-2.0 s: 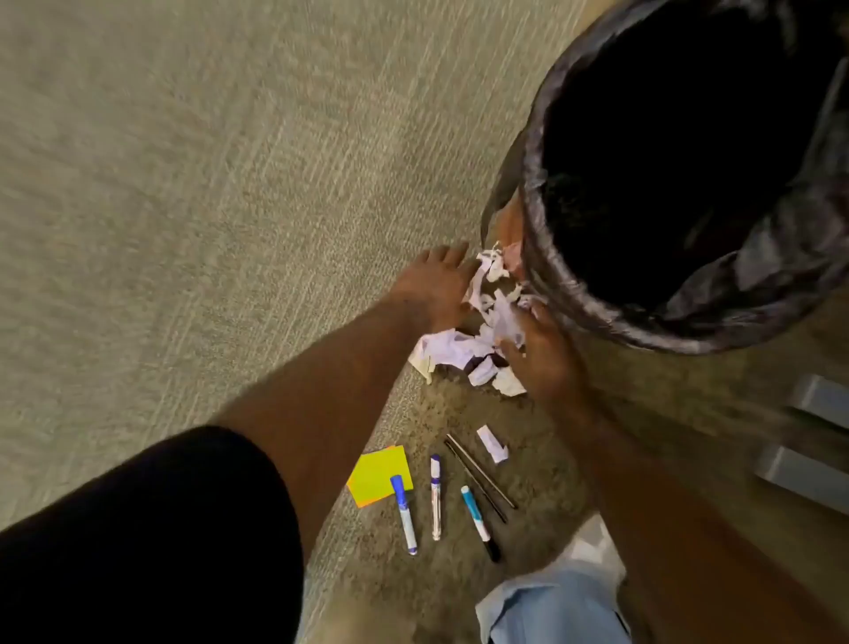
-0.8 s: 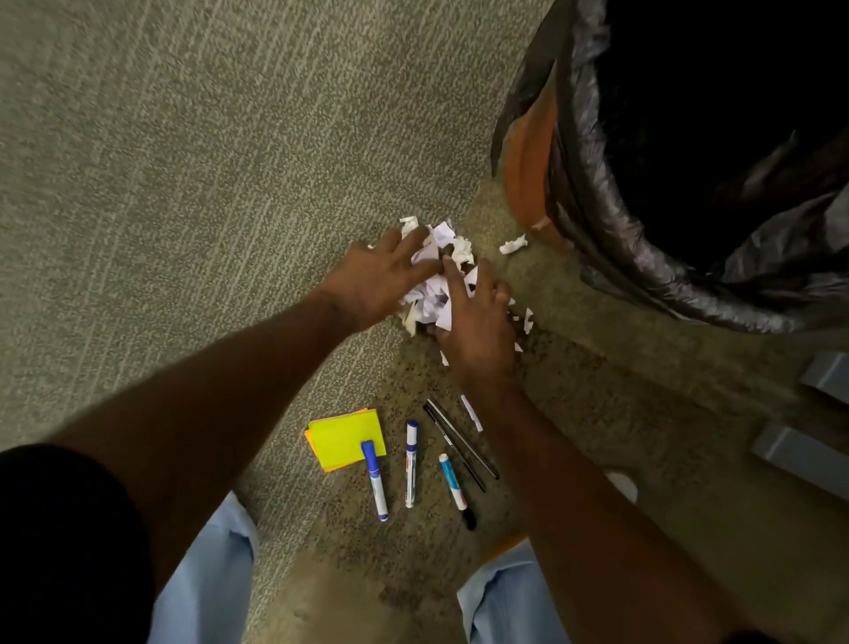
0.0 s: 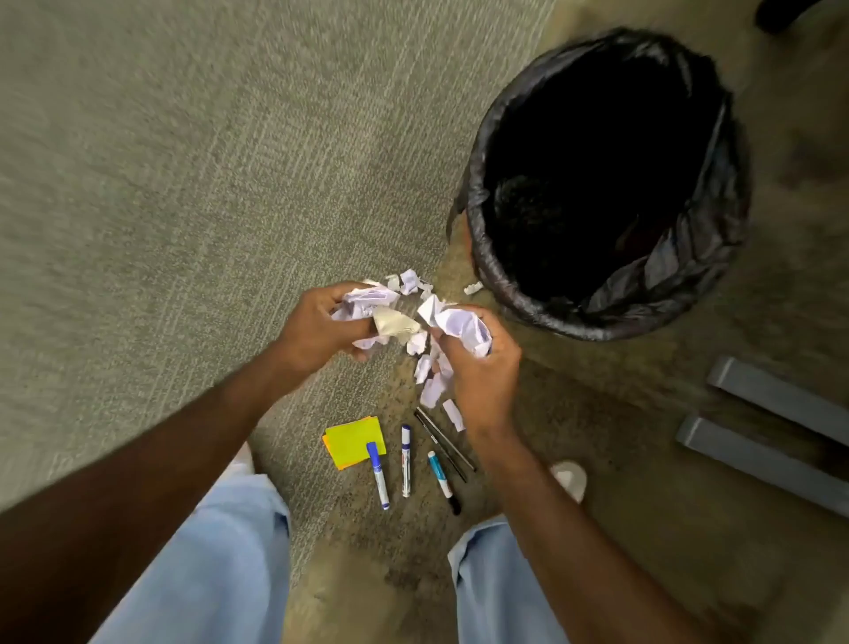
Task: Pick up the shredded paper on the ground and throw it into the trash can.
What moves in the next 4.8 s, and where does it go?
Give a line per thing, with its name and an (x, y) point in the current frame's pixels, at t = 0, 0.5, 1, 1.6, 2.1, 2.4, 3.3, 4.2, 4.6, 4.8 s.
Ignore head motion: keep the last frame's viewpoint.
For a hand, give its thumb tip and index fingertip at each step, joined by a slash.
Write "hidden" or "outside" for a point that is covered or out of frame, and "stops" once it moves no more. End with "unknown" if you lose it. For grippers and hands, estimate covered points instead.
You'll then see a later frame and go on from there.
crumpled white paper scraps: (411, 319) (571, 210) (538, 226) stops
left hand: (384, 327)/(385, 299) (616, 198)/(584, 191) (492, 173)/(499, 196) (449, 320)/(443, 276) (402, 407)/(417, 365) (395, 382)/(406, 367) (418, 343)/(402, 344) (457, 370)/(454, 371) (416, 334)/(414, 303) (414, 346)/(412, 321)
right hand: (436, 328)/(444, 318) (627, 192)/(625, 200) (705, 269)/(688, 246) (450, 317)/(461, 290) (451, 401)/(458, 362) (447, 383)/(448, 358) (488, 365)/(496, 367) (559, 386)/(535, 389) (481, 343)/(496, 332) (479, 351)/(478, 354)

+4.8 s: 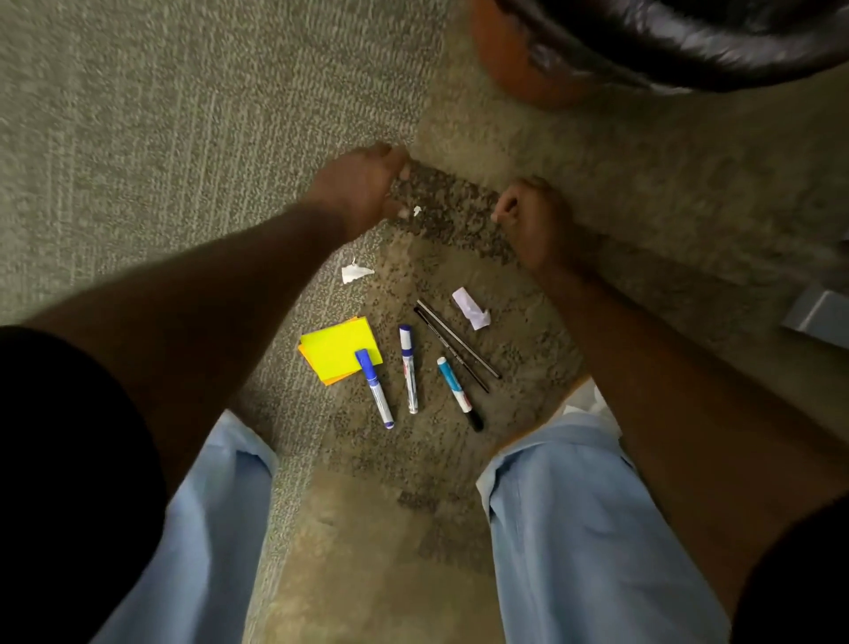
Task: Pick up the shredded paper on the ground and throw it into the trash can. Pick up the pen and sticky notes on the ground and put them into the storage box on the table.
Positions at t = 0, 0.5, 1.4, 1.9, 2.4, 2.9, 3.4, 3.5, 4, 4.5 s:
left hand: (404, 210)/(398, 174) (369, 241)/(362, 188) (361, 286)/(346, 267) (351, 272)/(334, 281) unknown
right hand: (501, 213)/(499, 218) (464, 309)/(471, 297) (431, 193)/(419, 184) (472, 217)/(462, 225) unknown

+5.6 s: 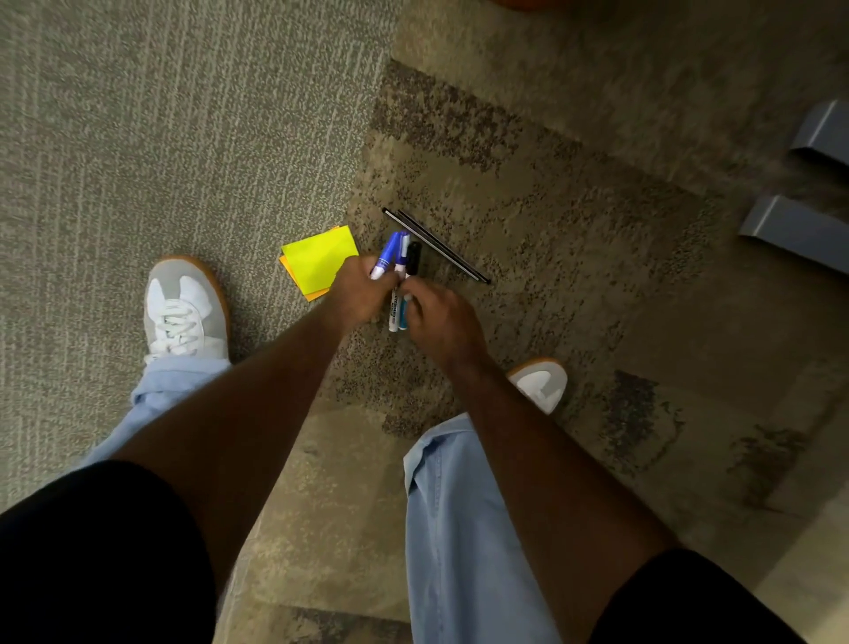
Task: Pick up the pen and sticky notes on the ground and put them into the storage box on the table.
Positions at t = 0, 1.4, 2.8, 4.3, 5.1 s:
bunch of whiteboard markers: (399, 275) (343, 211) hidden hidden hidden
pair of thin dark pens: (436, 246) (440, 213) hidden hidden hidden
left hand: (399, 271)/(386, 283) (353, 220)/(356, 226) unknown
right hand: (412, 298)/(406, 291) (445, 234)/(451, 223) unknown

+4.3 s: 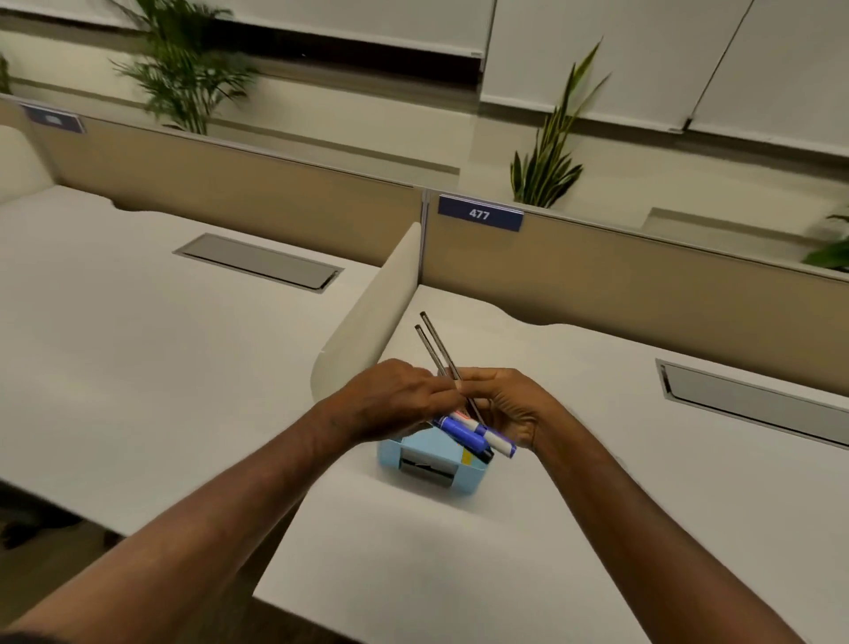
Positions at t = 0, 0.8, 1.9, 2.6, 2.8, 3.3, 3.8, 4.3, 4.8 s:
bunch of whiteboard markers: (464, 430) (372, 315) (380, 323) (488, 337) (493, 350) (491, 385) (482, 401) (481, 408) (481, 408)
pair of thin dark pens: (446, 365) (413, 357) (405, 381) stops
left hand: (437, 413)/(460, 399) (393, 316)/(378, 323) (400, 327)/(389, 339) (498, 341)/(496, 345) (503, 356)/(504, 352) (470, 348)/(474, 344) (468, 341)/(473, 327) (475, 311)/(476, 268) (481, 303)/(485, 257)
right hand: (452, 392)/(443, 381) (410, 365)/(402, 364) (418, 350)/(420, 341) (477, 319)/(484, 312) (485, 333)/(492, 327) (490, 368)/(489, 359) (485, 368)/(481, 362) (504, 321)/(531, 297) (523, 320)/(549, 295)

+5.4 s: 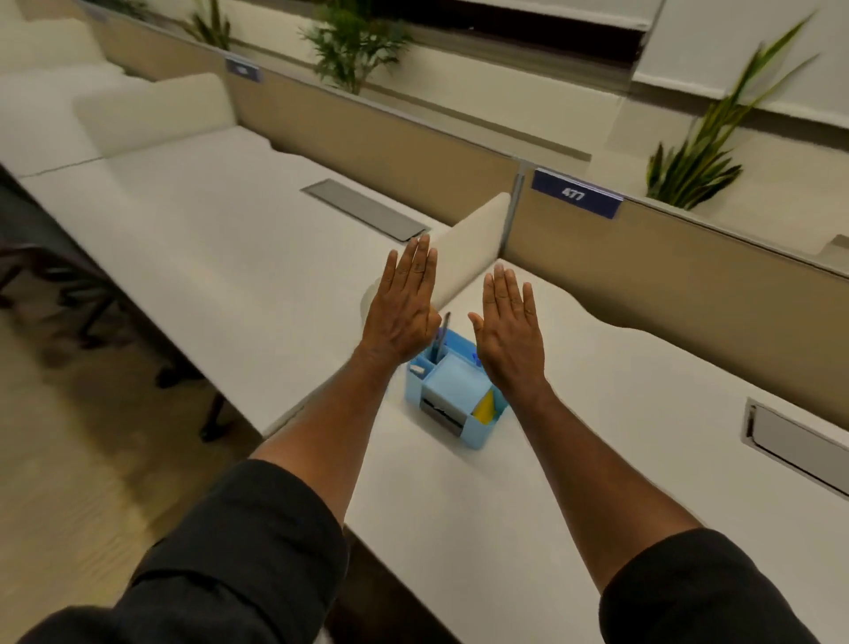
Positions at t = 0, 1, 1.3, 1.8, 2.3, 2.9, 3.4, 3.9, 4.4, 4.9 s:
yellow and orange sticky notes: hidden outside outside outside outside outside outside (29, 596) (163, 431) (422, 388)
left hand: (423, 309)/(426, 254) outside outside outside outside outside outside (40, 590)/(35, 597) (164, 426)/(167, 412) (388, 354)/(405, 392)
right hand: (477, 313)/(495, 279) (76, 565)/(84, 515) outside/(161, 618) outside outside outside outside/(163, 643) (61, 593)/(66, 526) (200, 415)/(251, 359) (435, 401)/(441, 396)

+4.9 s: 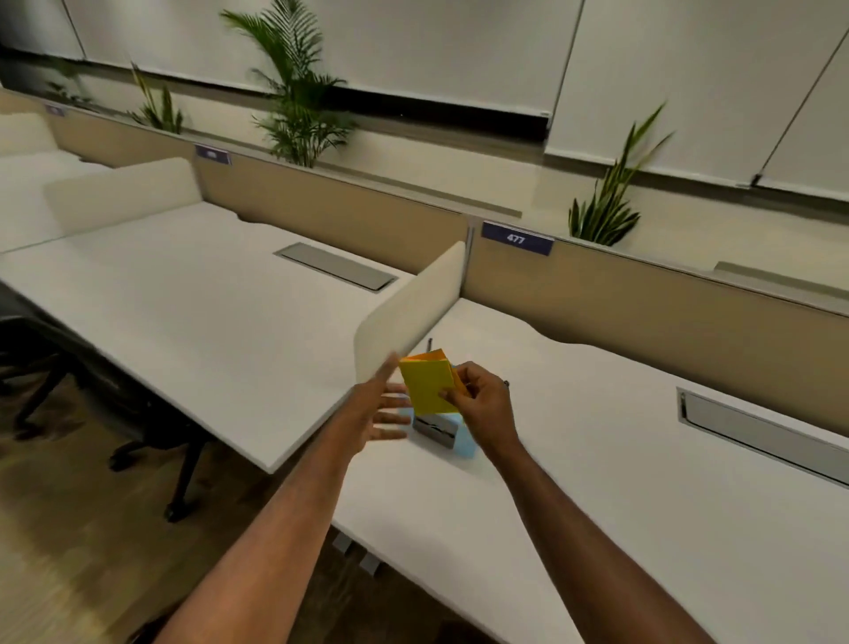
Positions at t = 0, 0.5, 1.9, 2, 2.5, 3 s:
yellow and orange sticky notes: (431, 382) (489, 361) (496, 382) (489, 387) (473, 406) (475, 411)
left hand: (401, 359)/(413, 395) (475, 355)/(468, 359) (472, 352)/(470, 362) (468, 354)/(467, 364) (462, 341)/(457, 319) (465, 327)/(469, 288)
right hand: (442, 394)/(446, 389) (529, 362)/(522, 332) (511, 370)/(516, 372) (505, 375)/(512, 377) (488, 391)/(497, 394) (483, 405)/(497, 406)

